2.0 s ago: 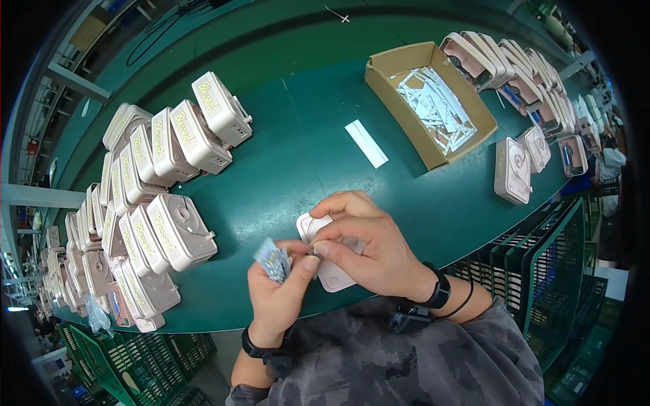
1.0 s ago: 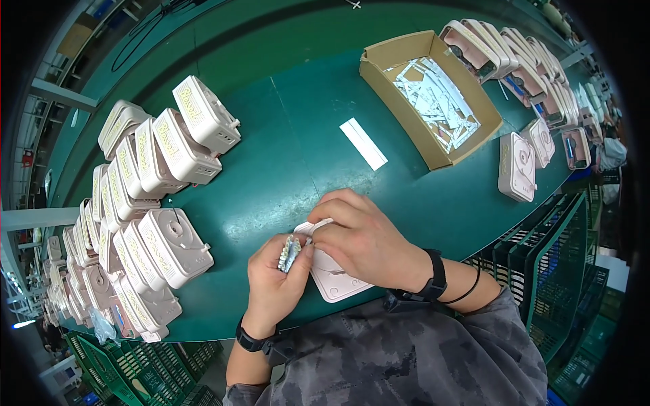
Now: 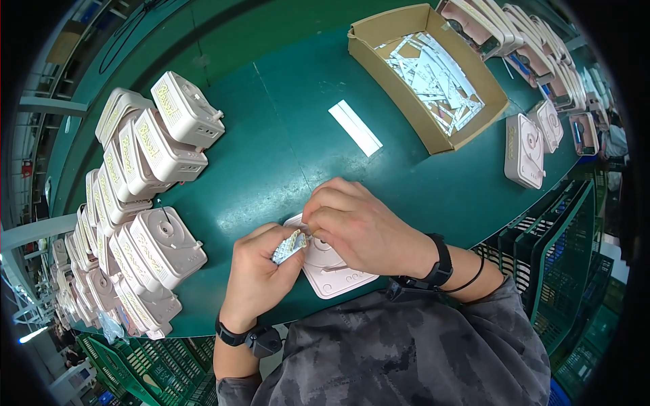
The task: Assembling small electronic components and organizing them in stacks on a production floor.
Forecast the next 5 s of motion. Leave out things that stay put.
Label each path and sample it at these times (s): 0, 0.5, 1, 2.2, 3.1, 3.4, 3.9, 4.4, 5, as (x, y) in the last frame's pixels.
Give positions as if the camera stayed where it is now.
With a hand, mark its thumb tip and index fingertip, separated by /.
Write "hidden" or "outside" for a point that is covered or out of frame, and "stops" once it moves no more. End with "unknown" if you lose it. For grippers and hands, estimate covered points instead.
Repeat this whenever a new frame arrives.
bundle of LED strips: (289, 246) (289, 249) (303, 262) (158, 283) (287, 273) (291, 268) (294, 265) (282, 273) (293, 264)
pink plastic player housing: (331, 257) (331, 257) (331, 257) (489, 178) (495, 177) stops
pink plastic player housing: (169, 246) (169, 246) (169, 246) (170, 240) (324, 235) stops
white LED strip: hidden hidden hidden hidden hidden hidden hidden (306, 275) (315, 250)
left hand: (303, 247)/(301, 239) (300, 249)/(303, 237) (301, 256)/(309, 238) (174, 264)/(146, 268) (326, 287)/(321, 262) (328, 286)/(324, 258) (335, 277)/(327, 247) (322, 278)/(304, 265) (316, 257)/(307, 243)
right hand: (320, 235)/(318, 230) (320, 233)/(320, 231) (326, 242)/(327, 239) (487, 221)/(502, 180) (312, 268)/(303, 253) (317, 271)/(313, 256) (312, 274)/(310, 261) (332, 257)/(339, 253) (332, 249)/(339, 244)

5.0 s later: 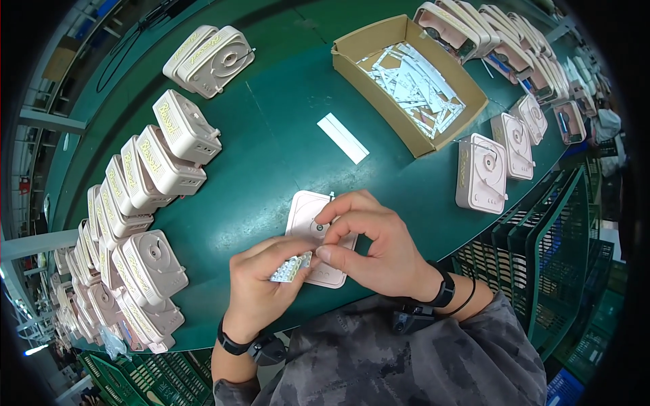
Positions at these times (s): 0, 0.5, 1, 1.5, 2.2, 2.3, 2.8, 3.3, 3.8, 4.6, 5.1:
bundle of LED strips: (290, 268) (266, 231) (280, 236) (286, 242) (294, 242) (293, 241) (260, 233) (360, 221) (457, 189) (259, 221) (258, 213)
pink plastic player housing: (481, 174) (481, 174) (481, 174) (481, 174) (481, 174) (481, 174) (481, 174) (475, 169) (507, 156) hidden hidden
pink plastic player housing: (320, 236) (320, 236) (320, 236) (320, 236) (320, 236) (320, 236) (320, 236) (421, 216) (484, 176) (487, 168) (487, 168)
pink plastic player housing: (220, 63) (220, 63) (220, 63) (220, 63) (220, 63) (220, 63) (220, 63) (220, 63) (220, 63) (326, 14) (286, 23)
pink plastic player housing: (198, 57) (198, 57) (198, 57) (198, 57) (198, 57) (198, 57) (198, 57) (198, 57) (198, 57) (305, 8) (232, 16)
pink plastic player housing: (514, 145) (514, 145) (514, 145) (514, 145) (514, 145) (514, 145) (514, 145) (514, 145) (525, 127) hidden hidden
white LED strip: (311, 254) (291, 222) (300, 227) hidden hidden hidden (323, 248) (407, 210) hidden hidden hidden
left hand: (312, 260)/(303, 247) (294, 229)/(290, 227) (301, 234)/(300, 228) (304, 243)/(301, 237) (301, 245)/(304, 230) (302, 244)/(303, 231) (286, 233)/(289, 232) (384, 225)/(373, 231) (472, 190)/(465, 191) (279, 210)/(283, 215) (274, 198)/(272, 188)
right hand: (327, 252)/(333, 246) (323, 214)/(328, 207) (314, 232)/(317, 228) (319, 229)/(320, 226) (319, 235)/(316, 223) (317, 235)/(315, 225) (339, 230)/(338, 222) (474, 167)/(498, 145) (508, 147)/(517, 131) (338, 25)/outside (298, 29)/outside

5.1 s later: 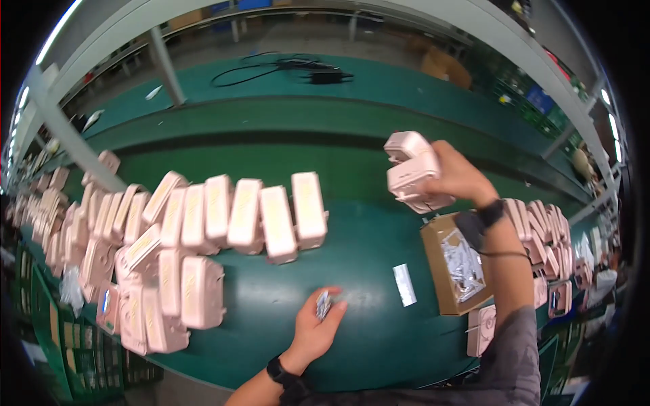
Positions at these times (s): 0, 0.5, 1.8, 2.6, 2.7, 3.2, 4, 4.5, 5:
bundle of LED strips: (323, 304) (294, 307) (348, 361) (312, 353) (306, 353) (292, 363) (319, 354) (314, 363) (323, 356)
pink plastic player housing: (427, 193) (357, 315) (374, 342) stops
pink plastic player housing: (412, 175) (307, 317) (276, 321) stops
white LED strip: hidden hidden hidden (381, 355) (388, 352) (399, 344) (364, 369) (329, 400) (336, 382)
white LED strip: hidden hidden hidden (333, 358) (331, 357) (318, 363) (368, 388) stops
left hand: (344, 301)/(343, 292) (313, 314)/(304, 298) (359, 368)/(364, 367) (327, 353)/(330, 354) (321, 349)/(325, 353) (305, 355)/(312, 359) (335, 349)/(343, 357) (335, 367)/(334, 365) (344, 362)/(349, 358)
right hand: (422, 193)/(427, 157) (370, 307)/(349, 293) (370, 363)/(371, 357) (407, 346)/(401, 345) (415, 340)/(408, 341) (429, 337)/(421, 339) (390, 375)/(390, 370) (375, 374)/(377, 364) (364, 362)/(368, 355)

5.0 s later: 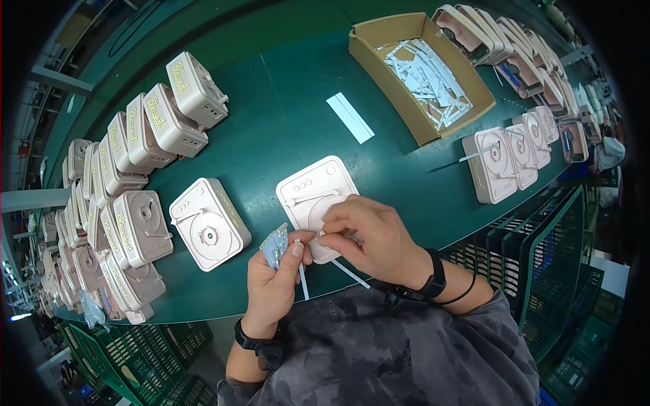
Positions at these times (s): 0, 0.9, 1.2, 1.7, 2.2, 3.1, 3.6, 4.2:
bundle of LED strips: (274, 246) (293, 243) (288, 244) (336, 221) (336, 216) (346, 212) (332, 239) (304, 246)
white LED strip: (303, 276) (316, 270) (313, 275) hidden hidden hidden hidden hidden
left hand: (302, 246)/(311, 238) (313, 243)/(315, 242) (310, 243)/(312, 241) (335, 233)/(330, 216) (342, 230)/(332, 218) (341, 232)/(334, 214) (330, 245)/(325, 224) (319, 247)/(312, 233)
right hand: (328, 240)/(326, 228) (327, 246)/(326, 234) (332, 238)/(330, 230) (354, 224)/(352, 220) (344, 222)/(349, 217) (351, 220)/(348, 213) (351, 234)/(347, 230) (336, 242)/(338, 234)

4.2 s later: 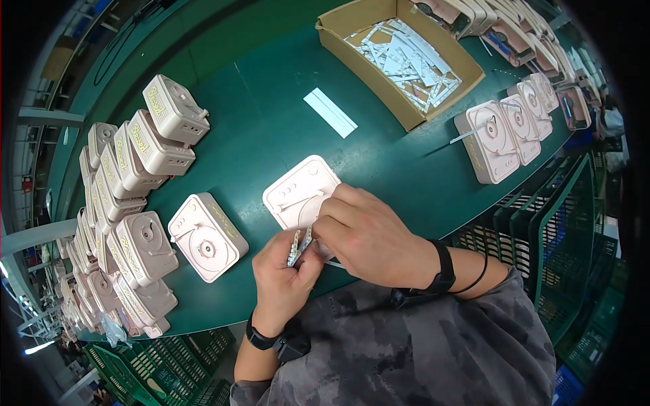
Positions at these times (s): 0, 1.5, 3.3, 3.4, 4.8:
bundle of LED strips: (299, 248) (289, 252) (246, 248) (243, 249) (272, 238)
white LED strip: (334, 264) (334, 264) (334, 264) (334, 264) (316, 218)
left hand: (314, 248)/(306, 234) (302, 244)/(303, 240) (268, 243)/(273, 242) (266, 243)/(272, 242) (293, 233)/(298, 224)
right hand: (328, 242)/(328, 234) (324, 240)/(323, 234) (362, 264)/(366, 240) (355, 272)/(356, 249) (336, 218)/(340, 214)

